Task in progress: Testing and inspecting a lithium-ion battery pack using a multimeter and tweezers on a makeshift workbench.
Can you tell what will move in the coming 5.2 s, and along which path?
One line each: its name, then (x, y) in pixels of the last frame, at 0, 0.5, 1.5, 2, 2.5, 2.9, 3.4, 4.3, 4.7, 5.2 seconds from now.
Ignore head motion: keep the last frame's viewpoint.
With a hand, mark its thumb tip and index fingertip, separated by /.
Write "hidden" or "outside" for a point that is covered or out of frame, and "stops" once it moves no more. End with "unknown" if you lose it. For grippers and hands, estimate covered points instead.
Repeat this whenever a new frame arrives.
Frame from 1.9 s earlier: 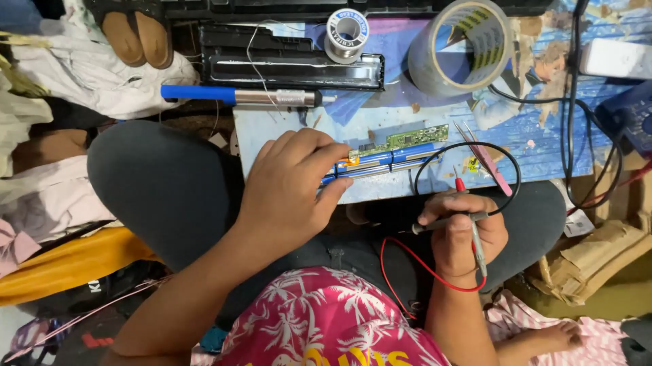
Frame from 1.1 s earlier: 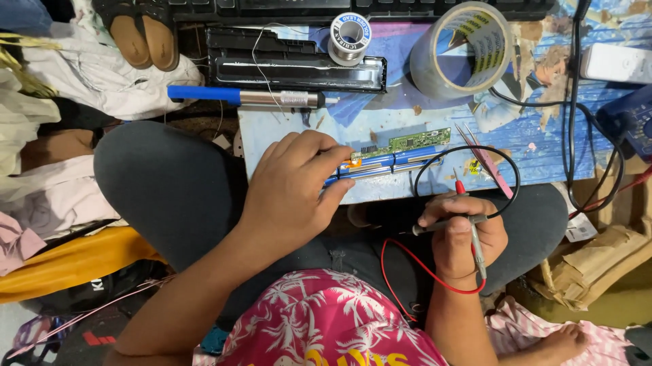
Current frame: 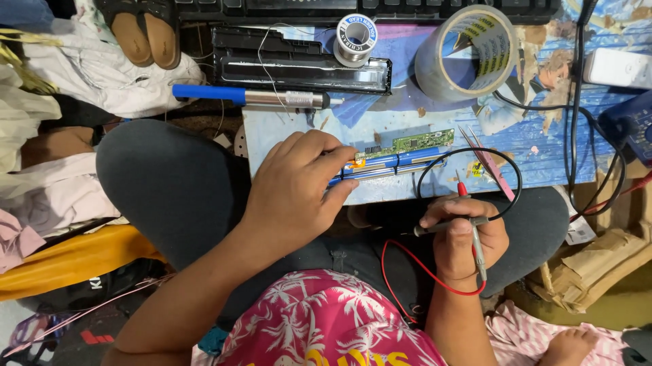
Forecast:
pair of multimeter probes: (473, 222) (472, 222) (471, 222) (471, 223) (471, 223) (471, 223) (471, 223) (473, 227) (484, 235) (497, 240)
left hand: (352, 186)/(354, 153) (352, 186)/(354, 154) (352, 186)/(353, 152) (352, 187)/(353, 153) (353, 186)/(354, 152) (352, 185)/(353, 152) (351, 186)/(354, 152) (339, 165)/(353, 160) (337, 174)/(349, 167) (331, 186)/(351, 165)
right hand: (461, 224)/(449, 208) (460, 224)/(450, 209) (459, 226)/(448, 209) (458, 225)/(449, 210) (459, 226)/(449, 211) (457, 226)/(448, 210) (457, 225)/(448, 209) (462, 227)/(452, 212) (479, 242)/(464, 226) (507, 243)/(483, 234)

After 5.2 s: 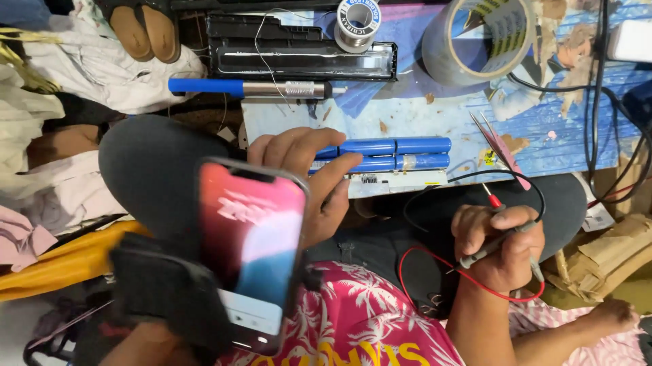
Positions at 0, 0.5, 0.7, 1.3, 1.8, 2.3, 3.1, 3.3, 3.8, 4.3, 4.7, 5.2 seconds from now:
blue battery pack with circuit board: (375, 156) (375, 153) (376, 155) (376, 156) (371, 161) (370, 163) (372, 158) (375, 160) (378, 166) (374, 148) (360, 162) (374, 171)
pair of multimeter probes: (512, 232) (507, 207) (500, 204) (496, 203) (494, 203) (500, 207) (506, 228) (504, 222) (499, 222) (473, 227) (447, 206) (441, 192)
left hand: (336, 180)/(356, 157) (350, 179)/(360, 148) (346, 180)/(362, 150) (345, 167)/(364, 153) (341, 174)/(361, 161) (343, 188)/(356, 165) (346, 195)/(341, 160) (346, 185)/(351, 152) (348, 194)/(357, 156) (358, 196)/(356, 158) (373, 206)/(366, 171) (378, 217)/(376, 173)
right hand: (523, 235)/(497, 225) (514, 211)/(494, 201) (504, 209)/(486, 197) (494, 206)/(482, 193) (492, 206)/(479, 191) (496, 210)/(484, 196) (504, 235)/(488, 221) (492, 221)/(486, 208) (473, 212)/(482, 208) (438, 220)/(455, 213) (396, 208)/(428, 189) (404, 199)/(421, 179)

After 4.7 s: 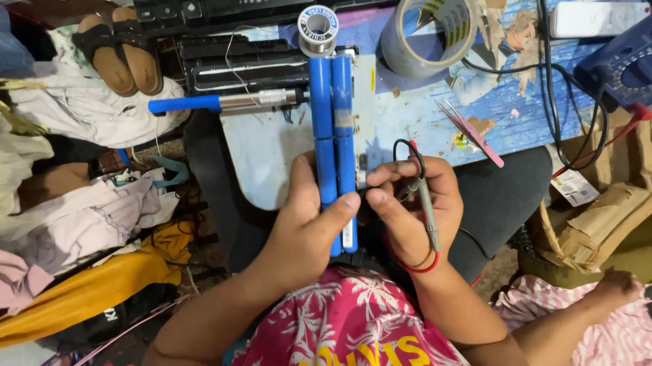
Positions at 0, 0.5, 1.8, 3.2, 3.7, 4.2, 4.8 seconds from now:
blue battery pack with circuit board: (335, 155) (348, 160) (323, 155) (340, 137) (339, 139) (336, 137) (334, 138)
pair of multimeter probes: (422, 186) (415, 175) (440, 185) (420, 143) stops
pink tweezers: (473, 135) (473, 135) (473, 135) (387, 182) (380, 182) (378, 179) (378, 177)
left hand: (351, 193)/(343, 164) (356, 201)/(351, 163) (342, 186)/(330, 155) (367, 173)/(334, 136) (367, 173)/(333, 132) (363, 168)/(329, 127) (364, 168)/(329, 128)
right hand: (375, 194)/(402, 172) (382, 185)/(395, 164) (418, 183)/(428, 157) (391, 187)/(384, 174) (382, 184)/(378, 172) (380, 181)/(377, 168) (380, 177)/(376, 167)

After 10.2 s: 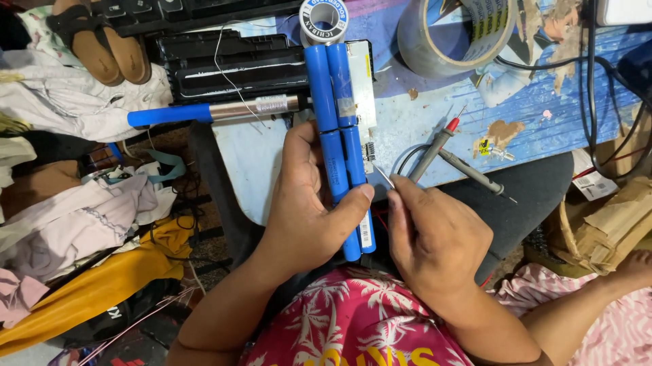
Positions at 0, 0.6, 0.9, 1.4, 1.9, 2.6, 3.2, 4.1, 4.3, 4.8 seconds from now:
blue battery pack with circuit board: (341, 150) (340, 151) (341, 151) (345, 148) (357, 147) (374, 153) (375, 154) stops
pink tweezers: (392, 187) (391, 189) (392, 194) (392, 194) (409, 196) (476, 222) (441, 232) stops
left hand: (367, 188)/(341, 133) (366, 187)/(340, 134) (367, 189)/(340, 132) (365, 188)/(346, 131) (357, 189)/(364, 132) (368, 195)/(372, 128) (366, 199)/(370, 131) stops
right hand: (397, 194)/(394, 181) (394, 197)/(392, 182) (393, 201)/(391, 185) (395, 201)/(391, 185) (408, 206)/(400, 191) (460, 228)/(449, 205) (418, 226)/(411, 212) (419, 224)/(409, 213) stops

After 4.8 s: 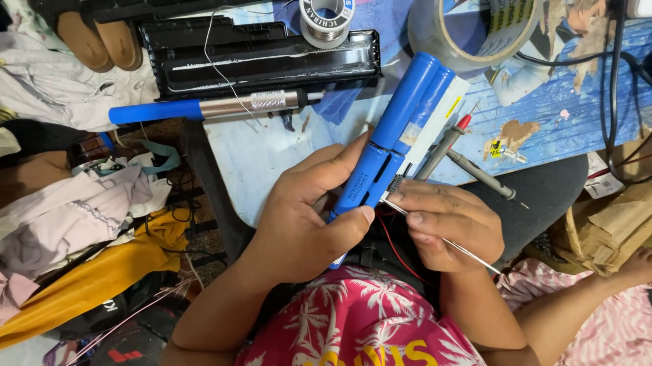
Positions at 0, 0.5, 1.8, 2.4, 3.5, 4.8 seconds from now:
blue battery pack with circuit board: (382, 162) (382, 162) (380, 162) (378, 161) (378, 159) (361, 163)
pink tweezers: (443, 239) (447, 234) (447, 235) (441, 236) (457, 237) (462, 166)
left hand: (368, 210)/(375, 133) (369, 209)/(376, 131) (366, 210)/(378, 131) (368, 206)/(374, 137) (373, 205)/(375, 138) (384, 237)/(378, 172)
right hand: (420, 232)/(409, 220) (426, 228)/(413, 216) (426, 229)/(412, 216) (422, 235)/(410, 220) (435, 234)/(423, 225) (399, 175)/(425, 140)

